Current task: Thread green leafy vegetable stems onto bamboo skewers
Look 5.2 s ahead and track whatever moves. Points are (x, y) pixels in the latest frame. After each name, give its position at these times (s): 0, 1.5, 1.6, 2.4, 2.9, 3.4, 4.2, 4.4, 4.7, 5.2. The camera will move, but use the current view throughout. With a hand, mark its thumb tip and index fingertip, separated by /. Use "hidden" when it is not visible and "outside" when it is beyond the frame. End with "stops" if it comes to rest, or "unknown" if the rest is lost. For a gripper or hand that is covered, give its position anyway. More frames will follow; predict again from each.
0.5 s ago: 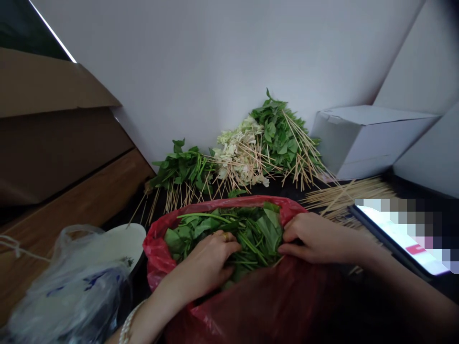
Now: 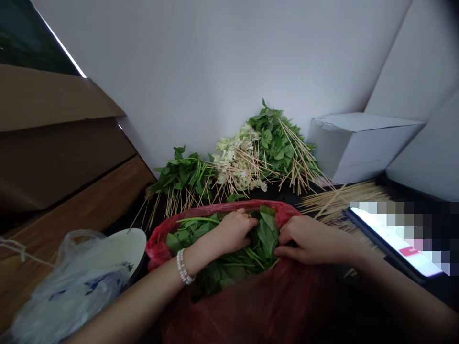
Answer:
bamboo skewer: hidden (261, 236) (255, 230) (254, 221) (250, 223) (247, 229) (248, 228) (248, 231) (248, 235) (257, 244)
left hand: (249, 237)/(255, 231) (225, 272)/(224, 288) (216, 246)/(210, 261) (232, 228)/(228, 223) (210, 219)/(205, 210) (212, 227)/(215, 220) (216, 230)/(217, 223) (218, 232)/(219, 225) (220, 235)/(222, 230) (230, 242)/(230, 235)
right hand: (276, 252)/(288, 258) (265, 231)/(266, 235) (265, 228)/(261, 231) (260, 224)/(251, 218) (263, 228)/(249, 219) (259, 236)/(245, 224) (260, 236)/(247, 224) (259, 240)/(247, 226) (258, 243)/(247, 229) (251, 248)/(243, 235)

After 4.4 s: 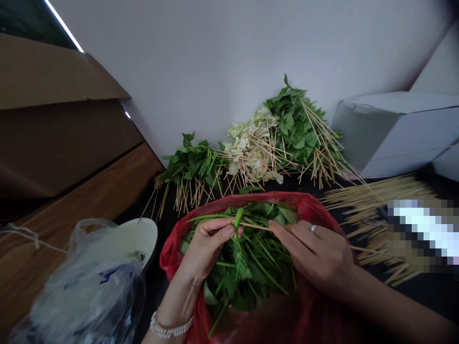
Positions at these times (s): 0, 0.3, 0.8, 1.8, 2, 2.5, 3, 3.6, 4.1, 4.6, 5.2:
bamboo skewer: (271, 229) (272, 234) (283, 245) (272, 223) (265, 230) (272, 218) (277, 206) (285, 197) (285, 198) (272, 221) (271, 229)
thick branched green stem: (239, 243) (240, 245) (249, 252) (278, 236) (270, 237) (276, 230) (279, 221) (282, 214) (283, 214) (266, 234) (266, 238)
green stem with broad leaf: hidden hidden hidden hidden hidden hidden hidden hidden (268, 257) (231, 257) (227, 249)
left hand: (238, 230)/(238, 222) (241, 234)/(241, 227) (252, 243)/(250, 233) (223, 218)/(231, 213) (220, 219)/(228, 213) (223, 217)/(232, 217) (209, 209)/(211, 208) (248, 243)/(252, 242) (267, 260)/(268, 259) (237, 230)/(234, 221) (227, 229)/(221, 219)
right hand: (284, 240)/(272, 224) (283, 244)/(271, 228) (276, 249)/(266, 234) (302, 225)/(282, 217) (294, 229)/(275, 223) (303, 220)/(281, 215) (308, 215)/(287, 208) (308, 211)/(290, 203) (309, 212)/(291, 203) (296, 226)/(276, 218) (296, 234)/(274, 226)

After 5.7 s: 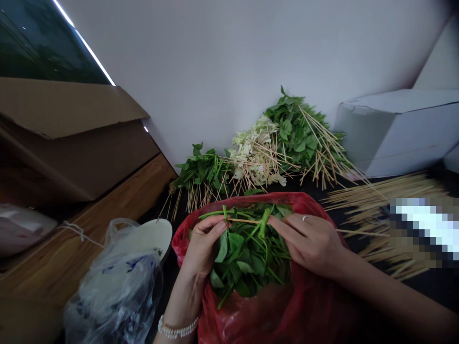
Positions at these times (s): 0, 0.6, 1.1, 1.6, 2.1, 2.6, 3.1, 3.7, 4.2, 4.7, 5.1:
bamboo skewer: (267, 224) (267, 226) (269, 232) (294, 209) (280, 234) (280, 225) (270, 217) (271, 219) (271, 218) (271, 221) (270, 223)
thick branched green stem: (262, 232) (262, 234) (257, 239) (304, 223) (289, 237) (288, 231) (278, 226) (265, 228) (265, 227) (264, 228) (263, 230)
green stem with broad leaf: (227, 243) (229, 245) (238, 254) (308, 263) (282, 281) (277, 273) (258, 255) (248, 244) (248, 243) (250, 245) (253, 247)
green stem with broad leaf: hidden hidden hidden hidden (250, 234) (243, 232) (218, 235) (227, 237) (228, 237) (230, 241) (233, 244)
left hand: (229, 224)/(224, 219) (233, 225)/(226, 221) (249, 235)/(244, 232) (232, 220)/(233, 216) (259, 231)/(260, 236) (243, 220)/(245, 220) (223, 212)/(223, 205) (230, 216)/(226, 211) (231, 216)/(225, 213) (235, 219)/(229, 216) (244, 225)/(238, 221)
right hand: (289, 229)/(269, 221) (285, 232)/(267, 223) (275, 239)/(262, 228) (307, 212)/(293, 204) (297, 228)/(287, 221) (301, 222)/(286, 219) (296, 220)/(283, 216) (290, 223)/(274, 218) (291, 222)/(273, 217) (288, 225)/(272, 218) (284, 230)/(269, 222)

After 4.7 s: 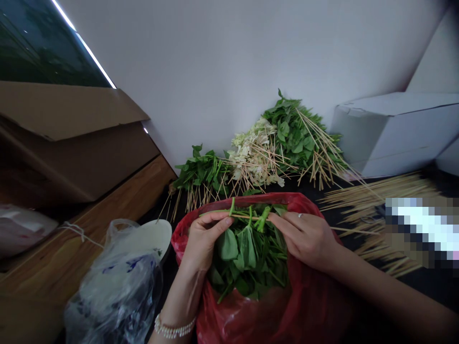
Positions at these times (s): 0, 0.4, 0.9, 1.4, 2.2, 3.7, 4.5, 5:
bamboo skewer: (268, 220) (268, 223) (274, 212) (276, 232) (264, 213) (266, 224) (271, 242) (269, 236)
thick branched green stem: (262, 227) (261, 229) (277, 217) (285, 229) (266, 219) (261, 229) (279, 236) (277, 232)
green stem with broad leaf: (248, 244) (251, 246) (259, 238) (272, 269) (250, 242) (250, 245) (274, 277) (274, 272)
green stem with broad leaf: (229, 240) (231, 243) (245, 241) (254, 278) (232, 243) (236, 256) (253, 294) (252, 293)
leafy green stem: hidden hidden hidden hidden (223, 214) (236, 228) (261, 263) (260, 258)
left hand: (234, 218)/(228, 216) (242, 224)/(236, 221) (208, 203)/(222, 209) (234, 213)/(239, 211) (226, 210)/(226, 203) (239, 224)/(236, 221) (222, 224)/(226, 223) (229, 232)/(232, 234)
right hand: (285, 224)/(270, 217) (281, 229)/(267, 221) (293, 216)/(279, 211) (294, 224)/(281, 217) (288, 219)/(274, 213) (280, 229)/(267, 222) (290, 229)/(276, 227) (290, 225)/(277, 225)

